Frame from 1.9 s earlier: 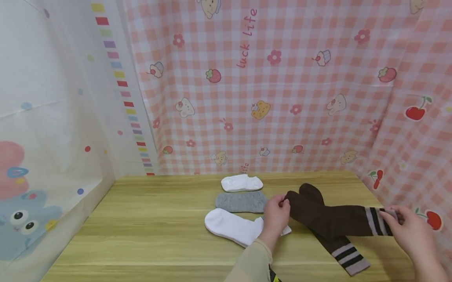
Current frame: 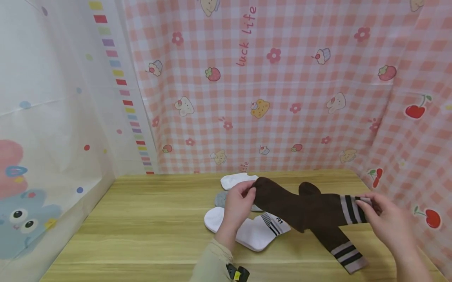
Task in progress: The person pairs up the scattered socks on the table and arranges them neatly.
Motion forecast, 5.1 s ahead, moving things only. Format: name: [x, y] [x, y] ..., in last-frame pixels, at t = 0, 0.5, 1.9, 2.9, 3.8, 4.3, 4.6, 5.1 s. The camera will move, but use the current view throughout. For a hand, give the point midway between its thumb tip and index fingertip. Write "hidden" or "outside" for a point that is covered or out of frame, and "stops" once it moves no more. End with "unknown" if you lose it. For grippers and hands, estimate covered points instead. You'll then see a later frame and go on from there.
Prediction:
brown sock with striped cuff: [306, 211] [291, 215] [265, 234] [259, 254] [260, 266] stops
left hand: [255, 183] [242, 188] [219, 208] [212, 232] [212, 244] stops
right hand: [351, 197] [333, 200] [301, 216] [294, 231] [295, 243] stops

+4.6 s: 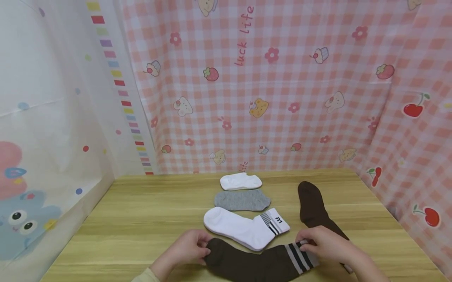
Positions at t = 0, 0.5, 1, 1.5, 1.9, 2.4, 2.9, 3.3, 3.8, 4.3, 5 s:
brown sock with striped cuff: [315, 216] [315, 216] [315, 216] [315, 216] [315, 216] [315, 216] [315, 216] [305, 215] [305, 216] [305, 215] [316, 210]
left hand: [212, 246] [211, 247] [206, 245] [205, 236] [210, 230] [218, 222] [227, 220] [231, 220] [233, 221] [237, 220] [241, 219]
right hand: [293, 243] [293, 244] [295, 242] [300, 232] [303, 222] [303, 215] [303, 215] [300, 215] [301, 214] [302, 210] [308, 200]

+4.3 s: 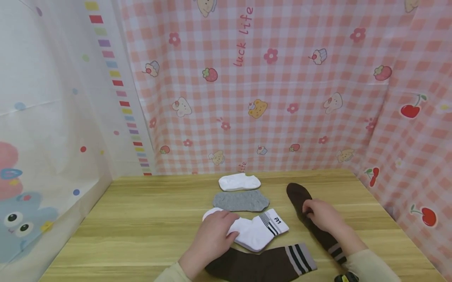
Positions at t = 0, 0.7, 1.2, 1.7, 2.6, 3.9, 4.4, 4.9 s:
brown sock with striped cuff: [304, 215] [315, 211] [320, 215] [312, 239] [305, 241] stops
left hand: [236, 221] [240, 219] [242, 219] [253, 215] [273, 211] [283, 210] [285, 214] [284, 215]
right hand: [301, 211] [307, 201] [316, 204] [315, 218] [315, 223] [324, 233] [322, 238] [323, 243]

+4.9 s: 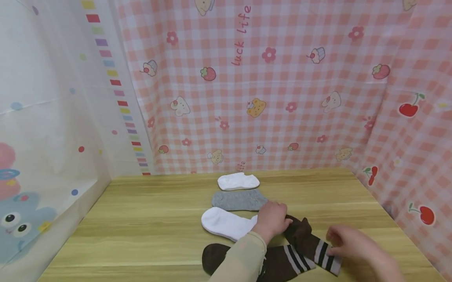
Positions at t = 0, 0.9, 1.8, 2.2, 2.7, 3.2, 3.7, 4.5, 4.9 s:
brown sock with striped cuff: [304, 240] [304, 239] [304, 239] [305, 239] [305, 236] [311, 236] [315, 236] [317, 229] [315, 224]
left hand: [283, 214] [284, 212] [285, 211] [285, 210] [282, 205] [281, 202] [280, 199] [275, 197] [271, 195]
right hand: [322, 241] [324, 243] [324, 245] [327, 244] [331, 233] [340, 219] [349, 212] [355, 206] [356, 203]

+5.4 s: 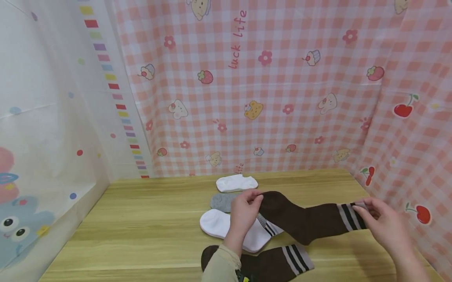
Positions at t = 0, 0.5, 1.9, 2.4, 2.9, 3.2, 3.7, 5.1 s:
brown sock with striped cuff: [307, 223] [294, 223] [270, 231] [262, 245] [256, 260] [256, 265] stops
left hand: [260, 192] [250, 191] [223, 198] [213, 210] [208, 226] [208, 236] [205, 243] [203, 245]
right hand: [347, 201] [337, 204] [310, 211] [300, 223] [292, 233] [291, 238] [288, 239] [293, 246]

